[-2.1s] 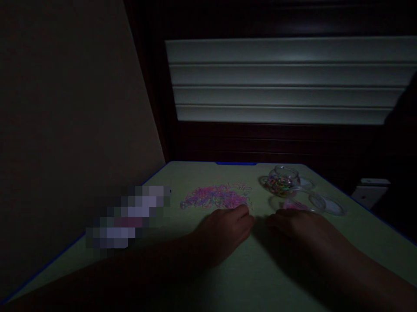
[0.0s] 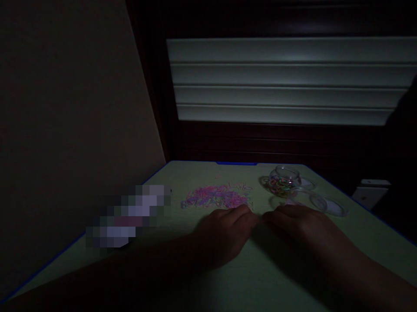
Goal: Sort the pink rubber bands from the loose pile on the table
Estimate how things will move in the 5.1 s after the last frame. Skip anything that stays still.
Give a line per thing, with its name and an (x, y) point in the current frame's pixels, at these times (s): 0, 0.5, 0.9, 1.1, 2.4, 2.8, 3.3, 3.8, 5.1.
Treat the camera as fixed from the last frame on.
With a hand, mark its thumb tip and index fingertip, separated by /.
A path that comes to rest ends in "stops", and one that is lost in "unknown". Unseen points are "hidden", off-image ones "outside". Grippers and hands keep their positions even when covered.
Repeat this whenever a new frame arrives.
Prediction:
small pink rubber band: (257, 218) (256, 217) (256, 216) (257, 216) (261, 217) (260, 217) (267, 204) hidden hidden
left hand: (252, 227)/(256, 225) (245, 222)/(251, 222) (246, 219)/(250, 219) (247, 221)/(251, 220) (255, 225)/(254, 225) (254, 224)/(254, 224) (251, 224)/(254, 224) (253, 225)/(253, 225) (253, 226)/(252, 228)
right hand: (281, 230)/(270, 232) (270, 225)/(264, 235) (270, 218)/(259, 218) (270, 219)/(261, 220) (273, 221)/(265, 225) (274, 222)/(266, 226) (282, 212)/(274, 210) (309, 203)/(299, 198) (320, 207)/(308, 207)

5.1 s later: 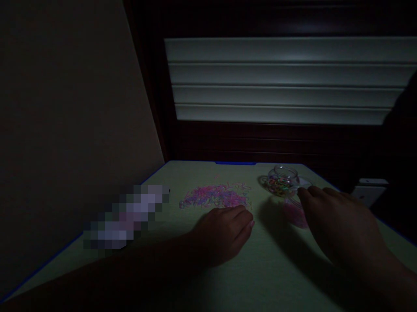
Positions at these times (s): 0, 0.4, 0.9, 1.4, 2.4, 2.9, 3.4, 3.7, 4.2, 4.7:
small pink rubber band: hidden hidden hidden hidden hidden hidden (246, 200) (249, 205) (256, 212) (258, 212)
left hand: (251, 225)/(250, 228) (250, 225)/(250, 226) (249, 226)/(250, 228) (243, 227)/(246, 229) (247, 236)/(250, 238) (247, 215)/(252, 216) (244, 201)/(246, 202) (248, 200)/(248, 202) (253, 208)/(258, 209) (255, 209)/(258, 210)
right hand: (317, 207)/(306, 206) (301, 208)/(288, 200) (292, 215)/(281, 211) (290, 213)/(281, 212) (288, 216)/(280, 215) (286, 211)/(281, 213) (277, 213)/(270, 216) (270, 220)/(266, 222) (265, 219)/(260, 227) (264, 218)/(262, 226)

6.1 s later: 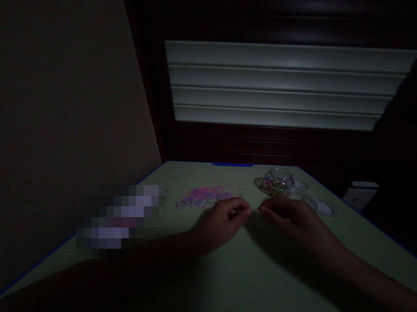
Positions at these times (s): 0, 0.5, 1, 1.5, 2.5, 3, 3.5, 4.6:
small pink rubber band: (255, 210) (256, 209) (261, 203) hidden hidden hidden hidden hidden
left hand: (250, 211)/(251, 216) (251, 211)/(252, 217) (250, 211)/(251, 218) (250, 212)/(251, 218) (249, 213)/(250, 219) (248, 211)/(249, 217) (241, 214)/(241, 219) (238, 218)/(237, 218)
right hand: (264, 211)/(258, 216) (269, 212)/(261, 214) (277, 210)/(269, 208) (302, 207)/(294, 205) (303, 207)/(295, 203) (275, 222)/(270, 228) (275, 227)/(272, 235) (274, 227)/(272, 236)

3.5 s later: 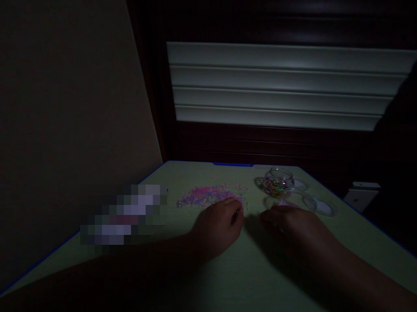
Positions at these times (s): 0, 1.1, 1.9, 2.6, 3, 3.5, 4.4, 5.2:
left hand: (241, 212)/(241, 218) (238, 217)/(237, 216) (238, 216)/(239, 217) (242, 218)/(244, 221) (246, 217)/(249, 219) stops
right hand: (274, 225)/(271, 233) (273, 226)/(271, 235) (274, 225)/(269, 233) (273, 223)/(268, 231) (271, 222)/(258, 214) (269, 221)/(259, 221) (269, 219)/(263, 223) (271, 219)/(263, 222)

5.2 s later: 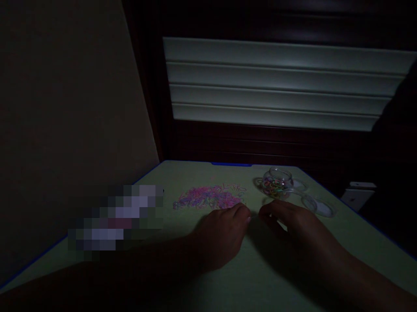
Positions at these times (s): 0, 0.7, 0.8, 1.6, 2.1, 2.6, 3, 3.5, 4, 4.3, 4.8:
right hand: (271, 222)/(263, 225) (281, 213)/(274, 212) (283, 213)/(275, 210) (309, 206)/(296, 205) (314, 210)/(302, 206) (315, 211)/(304, 210) (316, 212)/(305, 211) (313, 210)/(302, 208) (280, 221)/(276, 226) (275, 231)/(270, 238) (273, 230)/(268, 237)

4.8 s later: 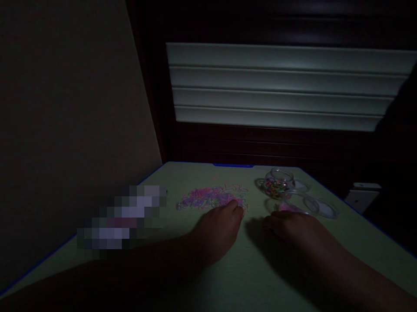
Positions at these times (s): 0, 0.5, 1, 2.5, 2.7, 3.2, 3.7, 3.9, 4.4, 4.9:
left hand: (239, 217)/(241, 221) (244, 218)/(241, 220) (244, 217)/(240, 223) (243, 217)/(242, 223) (243, 218)/(243, 224) (245, 218)/(246, 220) (250, 215)/(253, 216) (251, 218)/(254, 218) (252, 219)/(255, 218) (253, 220)/(257, 213)
right hand: (275, 230)/(270, 237) (272, 230)/(271, 238) (274, 230)/(269, 237) (271, 229)/(271, 239) (272, 227)/(272, 236) (272, 223)/(272, 234) (269, 212)/(272, 224) (267, 215)/(271, 227) (272, 217)/(270, 225) (273, 217)/(267, 222)

